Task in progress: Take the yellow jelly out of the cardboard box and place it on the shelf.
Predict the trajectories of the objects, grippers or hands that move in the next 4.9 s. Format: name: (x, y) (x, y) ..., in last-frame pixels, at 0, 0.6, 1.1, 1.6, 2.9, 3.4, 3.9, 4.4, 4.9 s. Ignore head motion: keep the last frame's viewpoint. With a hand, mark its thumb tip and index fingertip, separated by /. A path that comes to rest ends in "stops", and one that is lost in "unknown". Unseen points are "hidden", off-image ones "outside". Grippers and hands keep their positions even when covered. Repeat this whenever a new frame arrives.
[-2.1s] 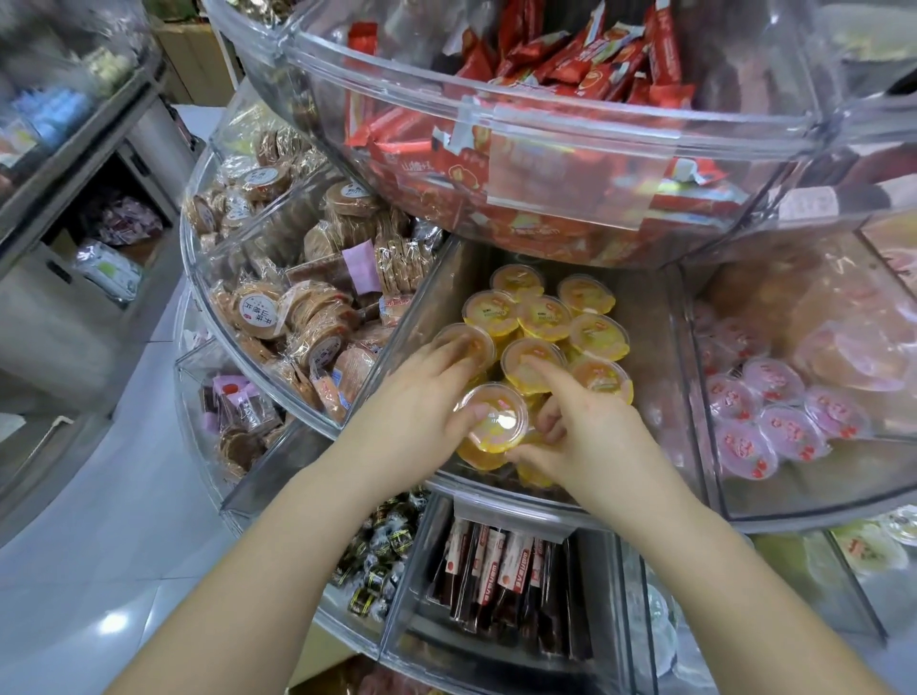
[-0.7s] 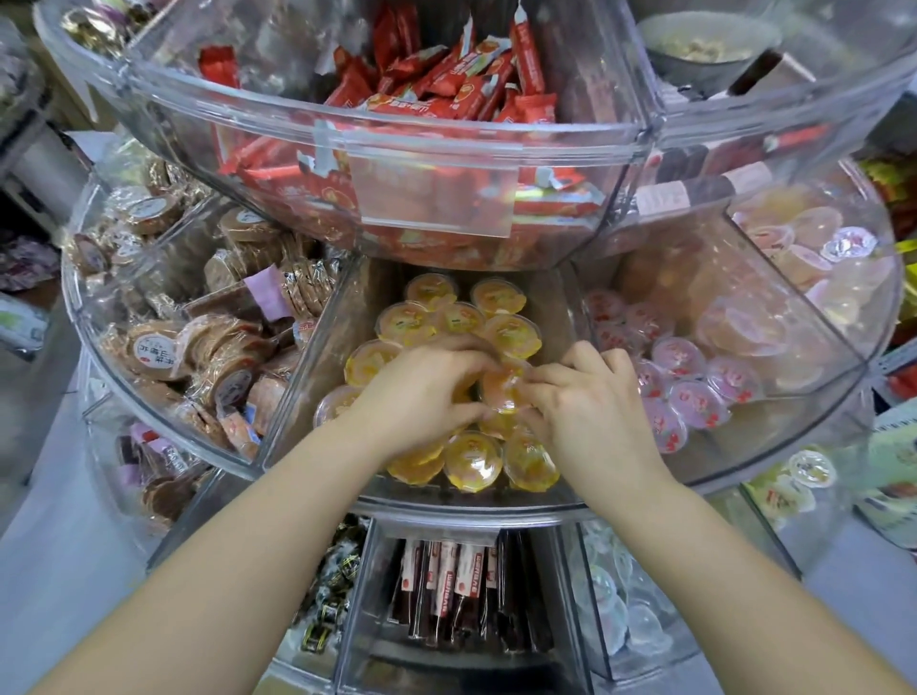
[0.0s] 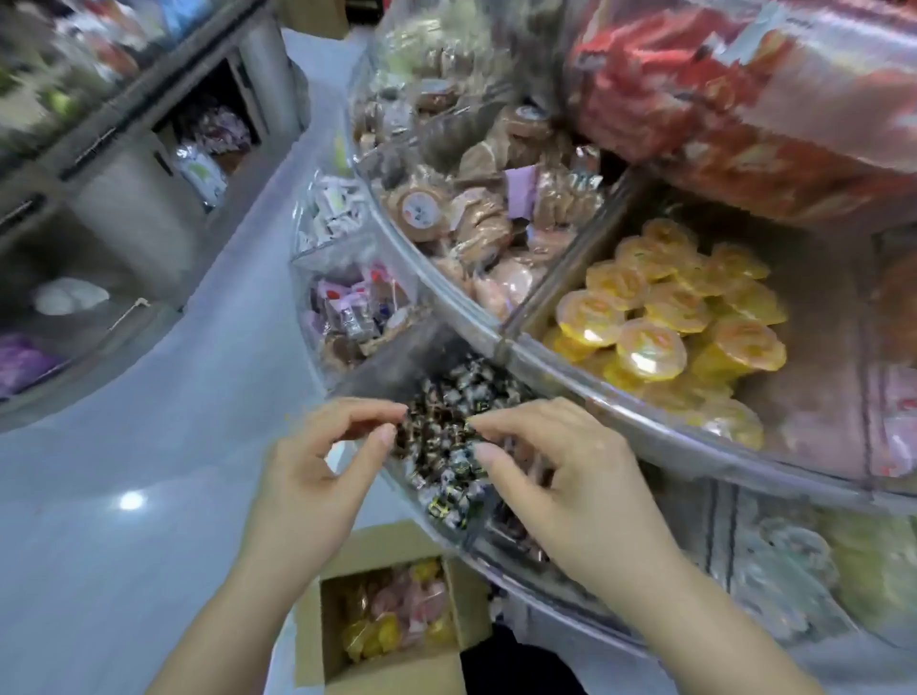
yellow jelly cup: hidden hidden hidden (349, 605) (721, 307) (687, 300) (696, 302) (896, 341) (799, 402)
yellow jelly cup: hidden (404, 578) (397, 592) (390, 608) (816, 381) (717, 389) (735, 374) (749, 370) (720, 378)
left hand: (396, 427)/(414, 418) (350, 654)/(352, 638) (359, 632)/(356, 611) (350, 609)/(336, 597) (731, 365)/(737, 268) (705, 351)/(699, 269) (714, 355)/(707, 261) (810, 416)/(847, 292) (726, 405)/(748, 359)
right hand: (477, 450)/(462, 430) (424, 644)/(420, 637) (413, 585)/(408, 574) (379, 634)/(375, 581) (766, 414)/(796, 343) (701, 429)/(692, 342) (759, 410)/(735, 310) (842, 376)/(853, 298) (768, 449)/(756, 356)

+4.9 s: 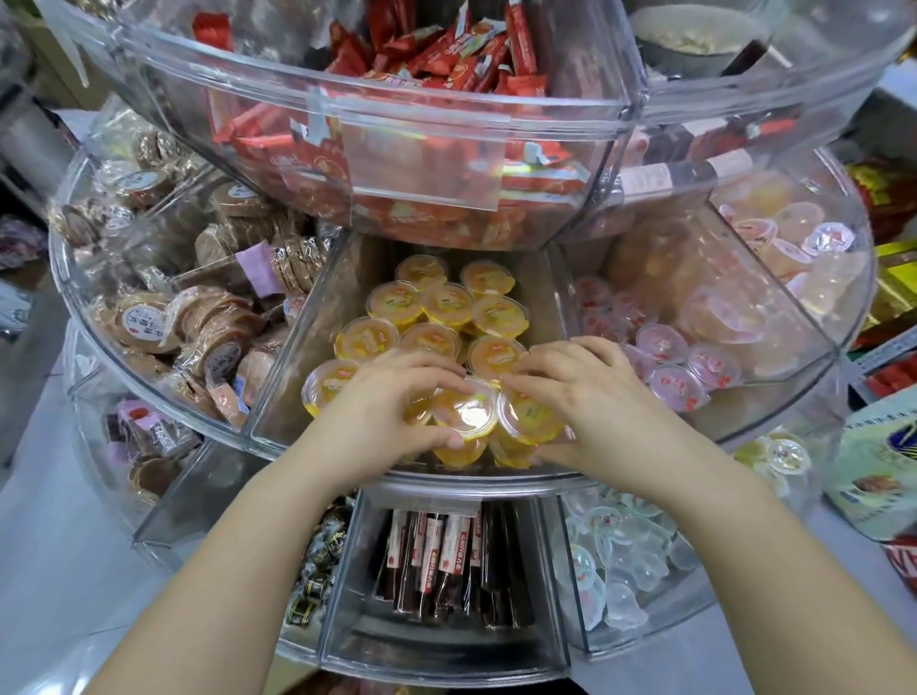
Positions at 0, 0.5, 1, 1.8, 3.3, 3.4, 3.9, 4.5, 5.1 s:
yellow jelly cup: hidden hidden hidden outside outside outside (284, 354) (359, 309) (358, 305)
yellow jelly cup: outside outside outside outside outside outside (475, 377) (432, 309) (436, 309)
left hand: (468, 438)/(479, 386) (469, 437)/(484, 381) (160, 580)/(162, 561) outside outside outside (333, 396)/(303, 318) (380, 339)/(326, 256) (379, 336)/(335, 260)
right hand: (524, 460)/(493, 376) (524, 458)/(493, 380) (261, 519)/(205, 492) outside outside outside (398, 407)/(433, 346) (420, 352)/(420, 261) (417, 356)/(439, 248)

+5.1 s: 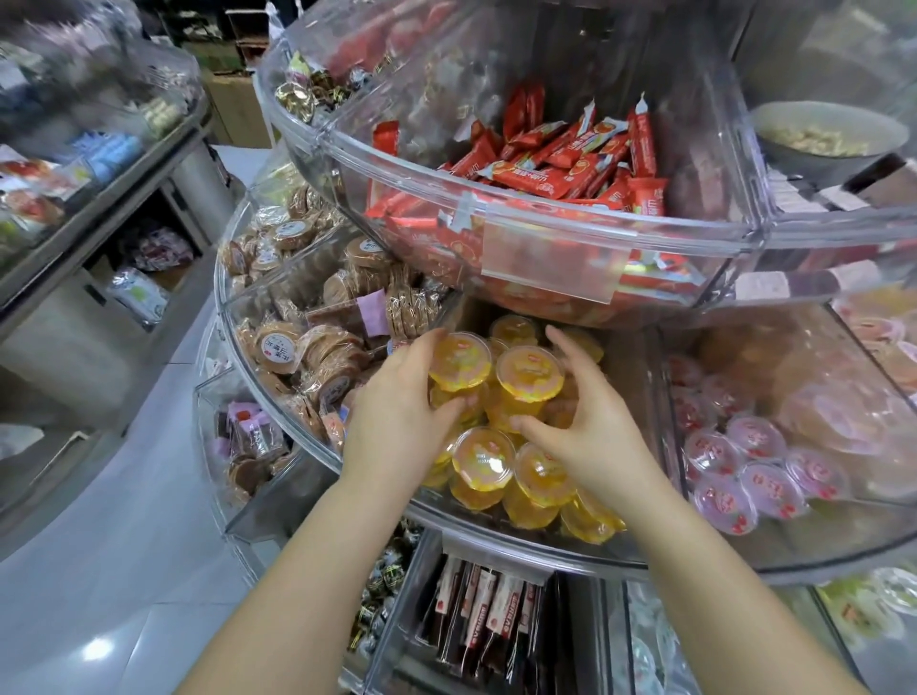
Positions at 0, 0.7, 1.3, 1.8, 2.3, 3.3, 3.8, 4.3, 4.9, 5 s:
yellow jelly cup: hidden hidden hidden outside outside (365, 583) (441, 438) (428, 413) (430, 393) (427, 391)
yellow jelly cup: outside outside outside outside outside (479, 657) (602, 405) (594, 398) (587, 407) (587, 407)
left hand: (474, 394)/(446, 321) (160, 668)/(161, 654) outside outside outside (408, 634)/(366, 538) (492, 465)/(458, 403) (473, 437)/(443, 383) (461, 420)/(418, 357) (456, 422)/(407, 352)
right hand: (506, 418)/(540, 322) outside outside outside outside outside/(443, 590) (594, 440)/(574, 357) (580, 429)/(574, 345) (561, 432)/(558, 389) (558, 433)/(554, 393)

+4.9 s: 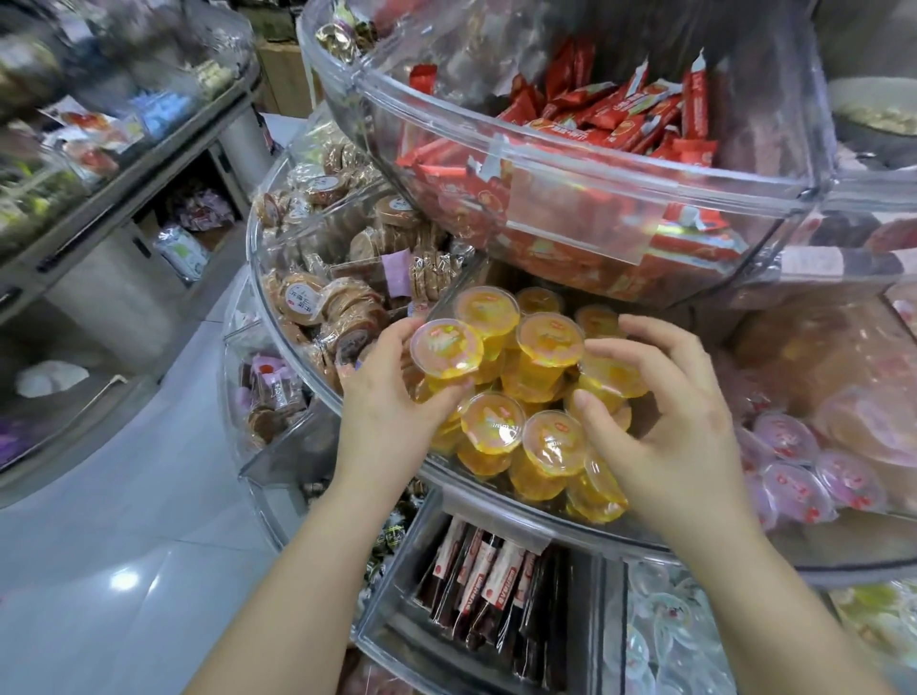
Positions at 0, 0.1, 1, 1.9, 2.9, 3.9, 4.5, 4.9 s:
yellow jelly cup: hidden hidden hidden hidden outside (236, 537) (455, 393) (508, 387)
yellow jelly cup: hidden hidden hidden hidden outside (349, 612) (551, 440) (584, 426)
left hand: (474, 379)/(437, 312) (469, 382)/(426, 306) (457, 392)/(420, 305) outside outside (289, 599)/(240, 509) (495, 451)/(485, 343) (517, 440)/(510, 347)
right hand: (576, 399)/(577, 352) (572, 400)/(573, 356) (549, 397)/(547, 360) outside outside/(336, 677) (294, 642)/(344, 510) (489, 466)/(555, 400) (526, 446)/(605, 383)

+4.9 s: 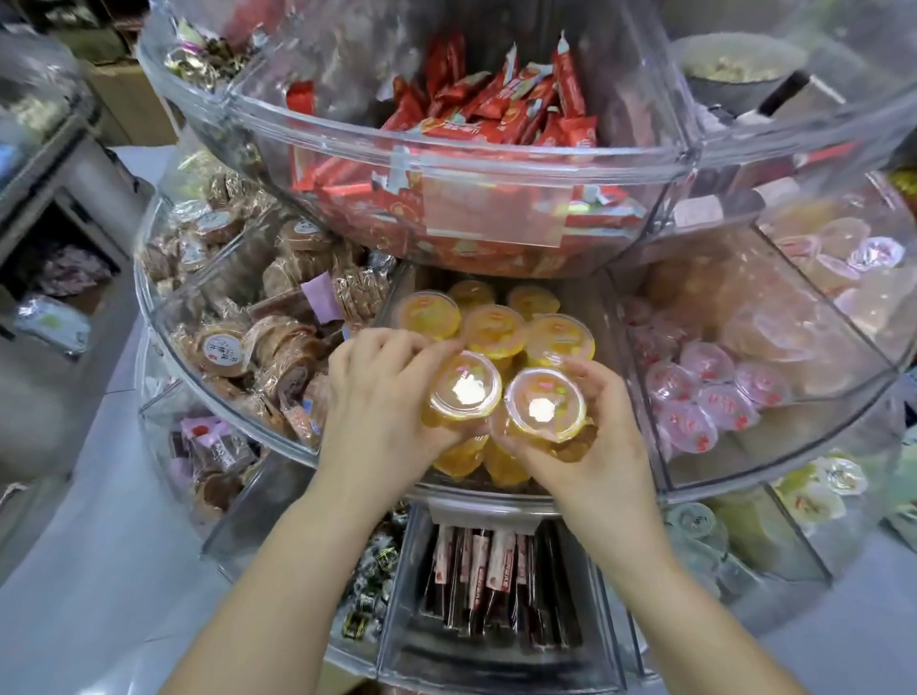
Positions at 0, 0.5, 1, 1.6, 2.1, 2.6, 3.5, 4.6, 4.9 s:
yellow jelly cup: hidden hidden hidden hidden outside outside outside (611, 405) (583, 406)
pink jelly cup: hidden hidden hidden hidden hidden hidden outside (716, 426) (687, 409)
left hand: (485, 435)/(456, 347) (463, 423)/(476, 369) (461, 429)/(459, 352) outside outside outside outside (659, 449)/(615, 358) (612, 447)/(588, 368)
right hand: (496, 439)/(553, 362) (495, 438)/(556, 391) (500, 448)/(568, 385) outside outside outside outside (651, 456)/(640, 422) (642, 446)/(619, 388)

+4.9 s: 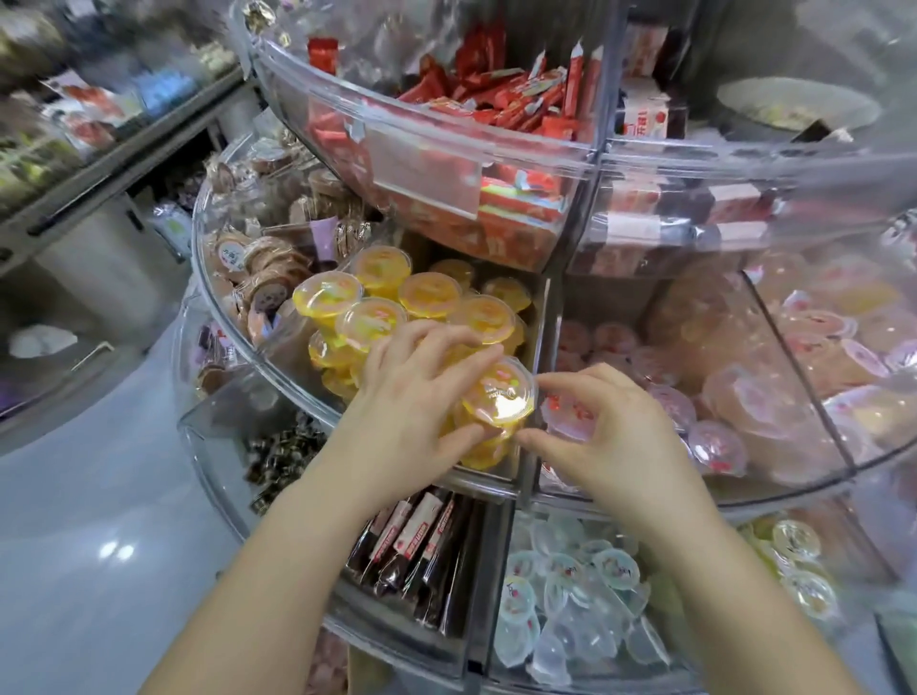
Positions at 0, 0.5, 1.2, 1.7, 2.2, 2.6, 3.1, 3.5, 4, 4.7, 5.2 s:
yellow jelly cup: (497, 393) (486, 384) (470, 387) (470, 387) (470, 387) (470, 387) (470, 387) (470, 387) (470, 387) (470, 387) (429, 406)
pink jelly cup: (569, 414) (602, 413) (633, 344) (583, 312) (571, 317) (576, 313) stops
left hand: (487, 426)/(495, 349) (483, 409)/(492, 361) (553, 314)/(572, 300) (588, 282)/(600, 265) (567, 280)/(583, 262) (569, 279)/(583, 262) (555, 281)/(571, 264) (418, 317)/(427, 285) (37, 636)/(6, 632) (245, 505)/(253, 486) (398, 437)/(386, 392)
right hand: (511, 433)/(517, 377) (547, 433)/(553, 378) (591, 370)/(606, 314) (557, 337)/(581, 308) (545, 344)/(581, 309) (552, 336)/(584, 308) (554, 333)/(573, 312) (574, 334)/(591, 316) (130, 537)/(113, 510) (333, 531)/(325, 516) (420, 448)/(424, 376)

